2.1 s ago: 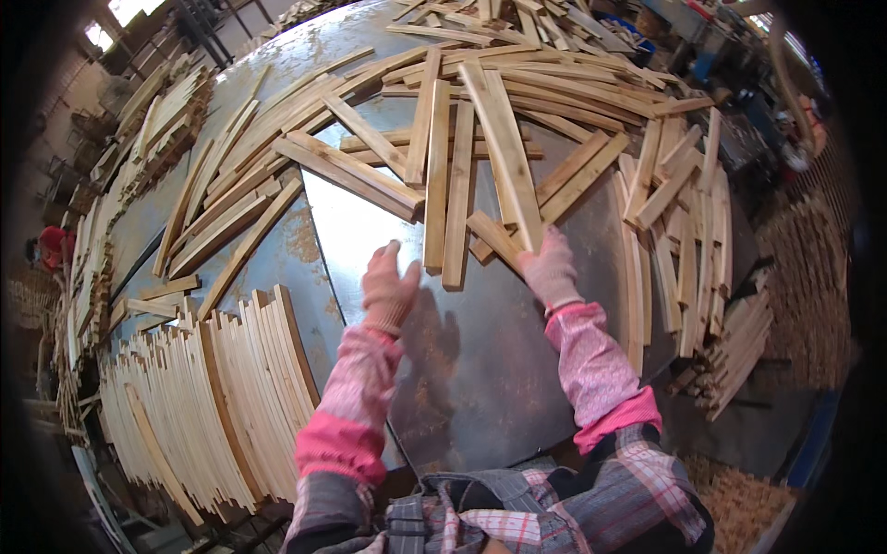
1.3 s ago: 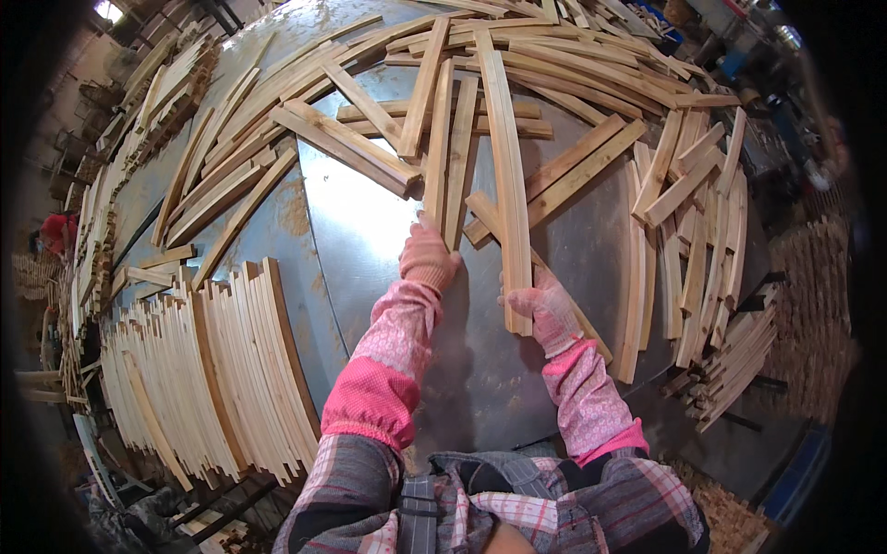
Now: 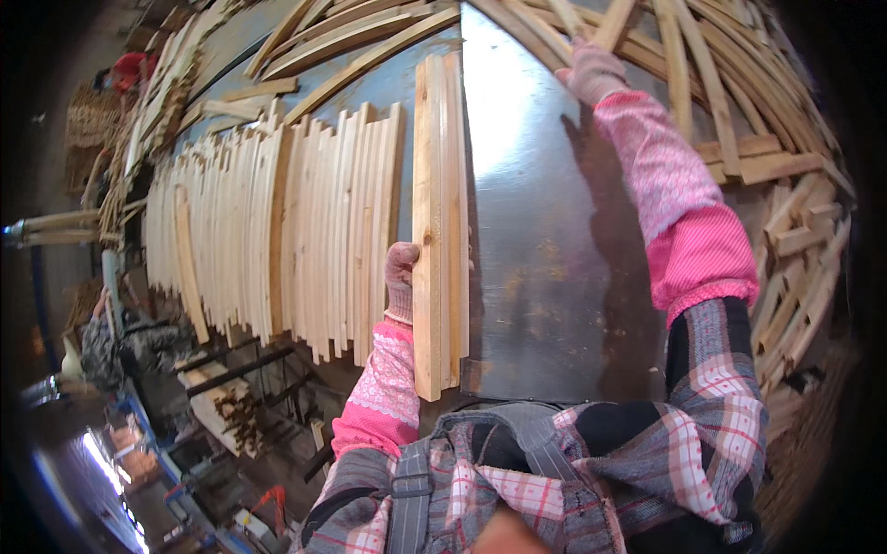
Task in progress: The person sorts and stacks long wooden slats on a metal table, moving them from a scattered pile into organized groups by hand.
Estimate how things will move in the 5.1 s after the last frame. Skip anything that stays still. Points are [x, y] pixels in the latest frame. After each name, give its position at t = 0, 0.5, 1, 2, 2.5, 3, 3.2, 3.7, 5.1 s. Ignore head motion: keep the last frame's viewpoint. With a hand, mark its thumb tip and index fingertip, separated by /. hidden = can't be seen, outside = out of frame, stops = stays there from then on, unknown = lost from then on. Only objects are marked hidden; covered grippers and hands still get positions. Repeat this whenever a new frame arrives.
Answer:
bunch of long wooden slats: [443, 222] [365, 248] [315, 225] hidden hidden hidden hidden hidden hidden
wooden slat: [425, 229] [340, 262] [289, 219] hidden hidden hidden hidden hidden hidden
pair of wooden slats: [520, 30] [529, 33] [412, 211] hidden hidden hidden hidden hidden hidden
pale wooden slat: [567, 13] [567, 13] [567, 13] [567, 13] [576, 22] [554, 73] [499, 120] [482, 193] [507, 243]
wooden slat: [615, 19] [615, 19] [615, 19] [615, 19] [615, 19] [647, 42] [536, 160] [527, 226] [517, 242]
orange-tinted wooden slat: hidden hidden [668, 63] [669, 94] [752, 89] [752, 89] hidden hidden hidden
wooden slat: hidden hidden hidden [709, 63] [709, 63] [694, 88] [688, 96] [640, 165] [531, 250]
pinkish wooden slat: hidden hidden [722, 142] [722, 142] [722, 142] [722, 142] [716, 155] [621, 214] [542, 251]
brown wooden slat: [678, 250] [678, 250] [678, 250] [678, 250] [678, 250] [678, 250] [678, 250] [678, 250] [540, 312]
left hand: [415, 243]/[460, 227] [329, 269]/[351, 243] [302, 292]/[281, 270] [489, 116]/[484, 87] [611, 59]/[572, 37] [553, 116]/[545, 103] [515, 238]/[536, 236] [516, 307]/[527, 302] [551, 262]/[495, 210]
right hand: [561, 71]/[581, 44] [549, 76]/[571, 56] [412, 331]/[435, 301] [677, 175]/[670, 173] [780, 50]/[774, 57] [661, 112]/[664, 101] [713, 187]/[729, 158] [610, 305]/[608, 283] [562, 290]/[550, 280]

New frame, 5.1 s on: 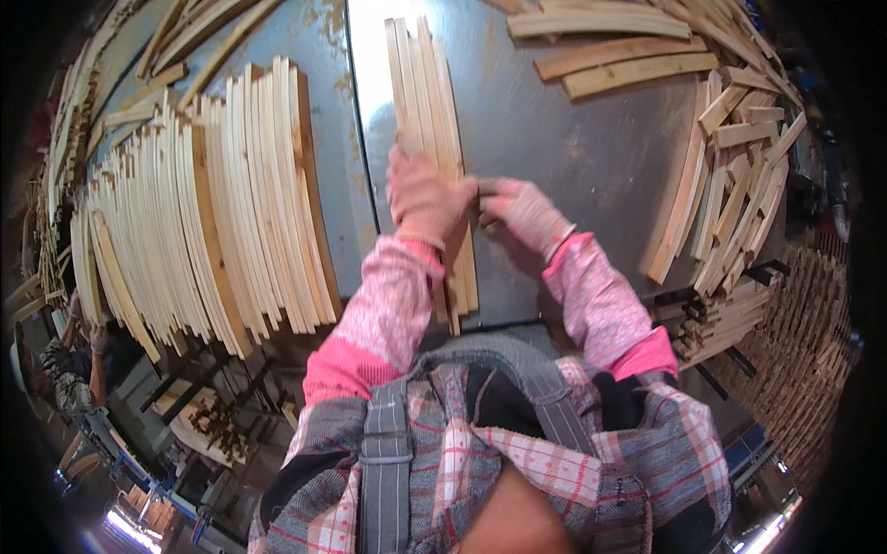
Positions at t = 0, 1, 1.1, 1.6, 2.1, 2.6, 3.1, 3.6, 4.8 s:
pale wooden slat: [413, 166] [210, 224] [214, 233] hidden hidden hidden hidden hidden hidden
wooden slat: [427, 166] [243, 199] [245, 210] hidden hidden hidden hidden hidden hidden
wooden slat: [439, 166] [230, 215] [234, 223] hidden hidden hidden hidden hidden hidden
pinkish wooden slat: [452, 166] [208, 240] [213, 245] hidden hidden hidden hidden hidden hidden
brown wooden slat: [462, 229] [237, 262] [239, 264] hidden hidden hidden hidden hidden hidden
pale wooden slat: hidden hidden hidden hidden hidden [222, 275] [123, 288] [133, 273] [360, 76]
left hand: [467, 178]/[396, 137] [230, 205]/[212, 184] [235, 228]/[204, 206] [278, 280]/[252, 264] [273, 342]/[280, 334] [250, 345]/[248, 332] [158, 337]/[163, 336] [165, 338]/[168, 348] [383, 131]/[385, 131]
right hand: [484, 204]/[469, 197] [415, 311]/[416, 297] [409, 310]/[411, 295] [303, 247]/[311, 227] [238, 211]/[252, 210] [248, 216]/[269, 200] [250, 212]/[269, 200] [252, 218]/[264, 209] [484, 4]/outside

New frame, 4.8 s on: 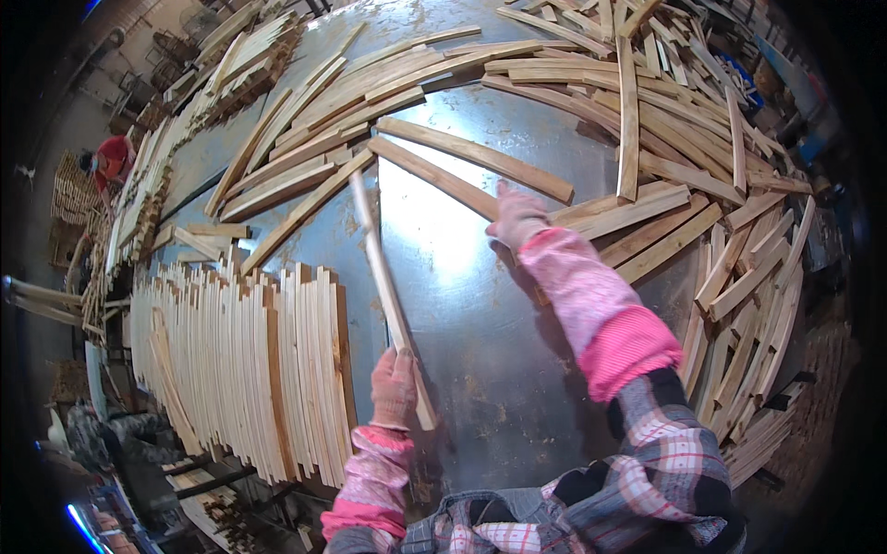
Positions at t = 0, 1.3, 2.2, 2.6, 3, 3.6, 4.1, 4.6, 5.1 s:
pale wooden slat: [391, 298] [404, 291] [389, 302] [391, 299] [415, 321] [434, 346] [432, 345] [430, 347] [465, 358]
brown wooden slat: [437, 180] [419, 291] [401, 302] [403, 301] [425, 325] [444, 351] [441, 350] [440, 352] [473, 358]
brown wooden slat: [478, 155] [435, 286] [420, 298] [417, 302] [435, 322] [453, 349] [450, 348] [450, 347] hidden
tan wooden slat: [628, 118] [621, 95] [544, 203] [551, 244] [530, 314] [462, 369] [462, 370] [457, 366] hidden
pale wooden slat: [617, 217] [617, 217] [617, 217] [617, 217] [617, 217] [610, 330] [548, 380] [473, 382] [503, 401]
knotty wooden slat: hidden hidden [610, 286] [610, 286] [610, 286] [610, 286] [610, 286] [576, 329] [482, 396]
left hand: [408, 350]/[411, 347] [435, 316]/[387, 296] [414, 315]/[370, 301] [419, 308]/[375, 295] [446, 330]/[404, 307] [472, 382]/[422, 348] [468, 378]/[413, 342] [472, 381]/[414, 348] [487, 389]/[477, 351]
right hand: [496, 219]/[508, 196] [577, 148]/[607, 140] [548, 182]/[548, 151] [513, 260]/[533, 240] [529, 310]/[555, 279] [564, 332]/[613, 309] [533, 391]/[554, 367] [565, 348]/[571, 332] [513, 425]/[503, 397]

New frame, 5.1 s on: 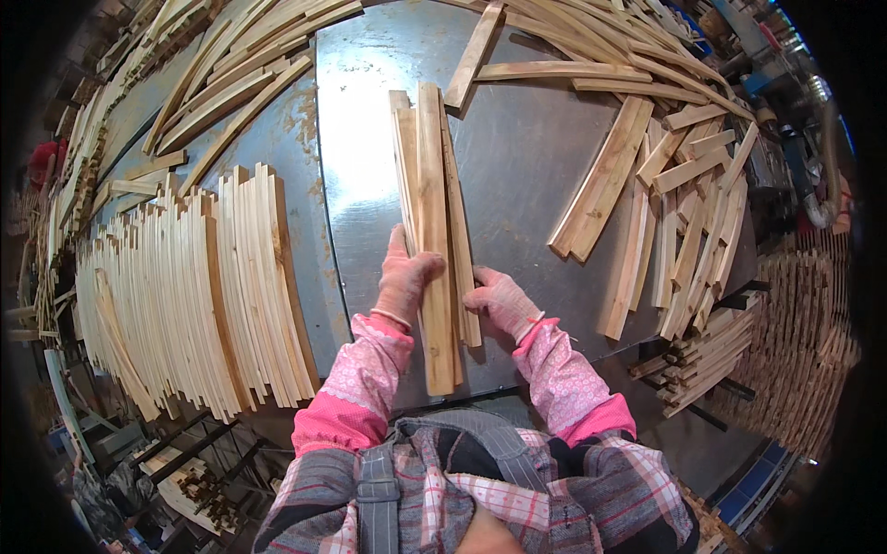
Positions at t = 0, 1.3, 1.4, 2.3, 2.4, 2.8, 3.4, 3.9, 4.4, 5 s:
pale wooden slat: [410, 229] [389, 229] [385, 227] [232, 280] [216, 295] [231, 291] hidden hidden hidden hidden
brown wooden slat: [419, 229] [399, 228] [395, 225] [238, 279] [224, 296] [240, 291] hidden hidden hidden hidden
brown wooden slat: hidden [408, 229] [404, 226] [243, 279] [231, 296] [249, 291] hidden hidden hidden hidden
tan wooden slat: hidden [415, 228] [411, 225] [248, 281] [236, 296] [256, 290] hidden hidden hidden hidden
pale wooden slat: [459, 222] [421, 226] [418, 223] [248, 285] [238, 300] [262, 292] hidden hidden hidden hidden
knotty wooden slat: [434, 235] [478, 160] [491, 132] [473, 170] [473, 170] [473, 170] [463, 131] outside outside [421, 193]
tan wooden slat: hidden [444, 63] [444, 63] [444, 63] [444, 63] [444, 63] [444, 63] [417, 51] [403, 45] [433, 216]
pair of wide wooden slats: [604, 177] [604, 177] [604, 177] [604, 177] [604, 177] [604, 177] [606, 175] [601, 180] [604, 177] [566, 206]
left hand: [436, 257]/[422, 225] [430, 250]/[379, 215] [426, 245]/[379, 217] [245, 306]/[234, 272] [241, 325]/[211, 297] [250, 326]/[219, 305] [435, 241]/[412, 225] [358, 77]/[355, 63] [382, 99]/[352, 85] [409, 250]/[431, 247]
right hand: [468, 300]/[453, 275] [505, 232]/[514, 226] [515, 197]/[524, 194] [494, 260]/[504, 239] [497, 251]/[510, 232] [549, 243]/[576, 230] [560, 229]/[598, 213] [581, 250]/[612, 234] [546, 268]/[596, 240] [527, 287]/[554, 253]

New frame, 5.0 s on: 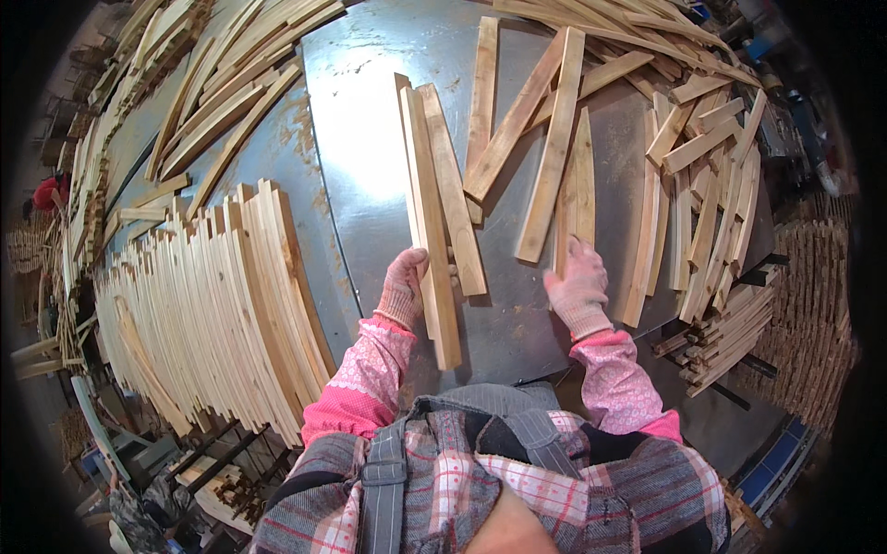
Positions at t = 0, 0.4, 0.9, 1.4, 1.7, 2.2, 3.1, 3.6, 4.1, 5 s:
knotty wooden slat: [417, 208] [375, 240] [349, 254] [345, 247] [339, 237] [337, 239] [338, 273] [326, 266] [312, 301] [224, 383]
tan wooden slat: [432, 229] [399, 261] [370, 268] [371, 258] [372, 253] [369, 254] [365, 281] [346, 269] [330, 305] [254, 356]
wooden slat: [452, 187] [448, 184] [447, 202] [472, 57] hidden hidden hidden hidden hidden hidden
pale wooden slat: [553, 145] [553, 145] [553, 145] [553, 145] [553, 145] [510, 121] [441, 203] [353, 258] [359, 250] hidden
bark-edged wooden slat: [481, 111] [481, 111] [481, 111] [481, 111] [481, 111] [494, 151] [442, 217] [442, 217] [442, 217] [394, 232]
left hand: [419, 252]/[441, 246] [409, 262]/[405, 249] [399, 267]/[399, 255] [393, 270]/[390, 259] [396, 271]/[391, 260] [398, 268]/[396, 258] [395, 266]/[393, 257] [401, 279]/[382, 272] [381, 294]/[365, 289] [321, 336]/[284, 325]
right hand: [541, 279]/[567, 242] [455, 288]/[474, 251] [465, 292]/[465, 285] [508, 170]/[499, 167] [475, 112]/[504, 92] [508, 190]/[529, 158] [512, 268]/[512, 258] [442, 331]/[450, 299] [454, 326]/[457, 290] [427, 285]/[432, 240]

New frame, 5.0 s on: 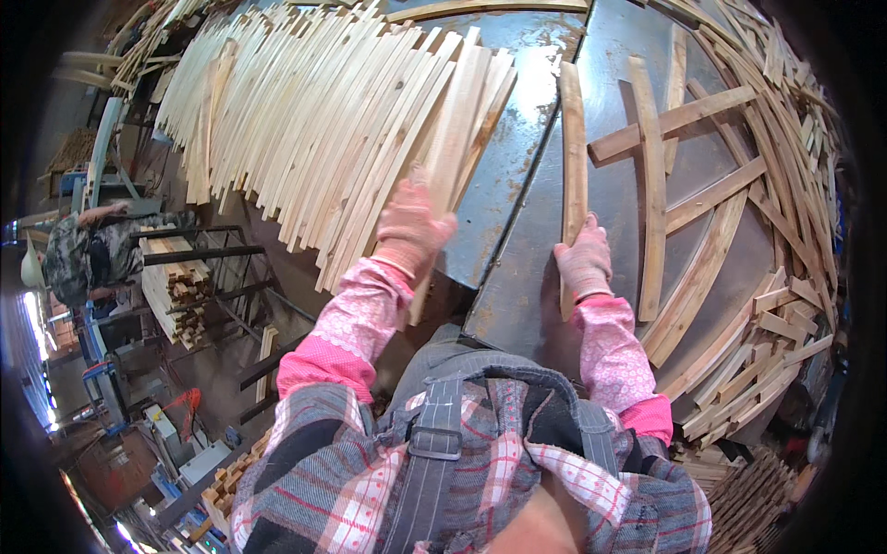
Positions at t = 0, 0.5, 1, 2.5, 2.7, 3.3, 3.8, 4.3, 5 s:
knotty wooden slat: [437, 173] [401, 174] hidden hidden hidden hidden hidden hidden hidden
tan wooden slat: [452, 177] [417, 178] hidden hidden hidden hidden hidden hidden hidden
bark-edged wooden slat: [574, 187] [561, 200] [671, 273] hidden hidden hidden hidden hidden hidden
pair of wide wooden slats: [700, 277] [700, 277] [700, 277] [700, 277] [700, 277] [702, 252] [701, 235] stops
pale wooden slat: hidden hidden hidden [610, 166] [605, 195] [693, 97] [609, 133] [576, 135] [567, 139]
brown wooden slat: [672, 120] [672, 120] [672, 120] [672, 120] [672, 120] [672, 120] [642, 138] [600, 128] [587, 130]
tan wooden slat: [651, 187] [651, 187] [651, 187] [651, 187] [651, 187] [651, 187] [719, 177] [714, 122] [679, 125]
wooden slat: [675, 97] [675, 97] [675, 97] [675, 97] [675, 97] [675, 97] [675, 97] [675, 97] [677, 156]
left hand: [448, 214]/[415, 178] [419, 205]/[393, 179] [612, 250]/[629, 208] [583, 218]/[576, 189] [609, 252]/[601, 229] [632, 146]/[629, 97] [576, 174]/[589, 188] [533, 197]/[567, 195] [550, 212]/[566, 209]
right hand: [561, 247]/[590, 218] [567, 255]/[555, 234] [661, 320]/[642, 293] [657, 479]/[654, 480] [702, 448]/[705, 446] [632, 318]/[662, 303] [645, 230]/[678, 227] [660, 176]/[672, 174] [640, 235]/[638, 225]

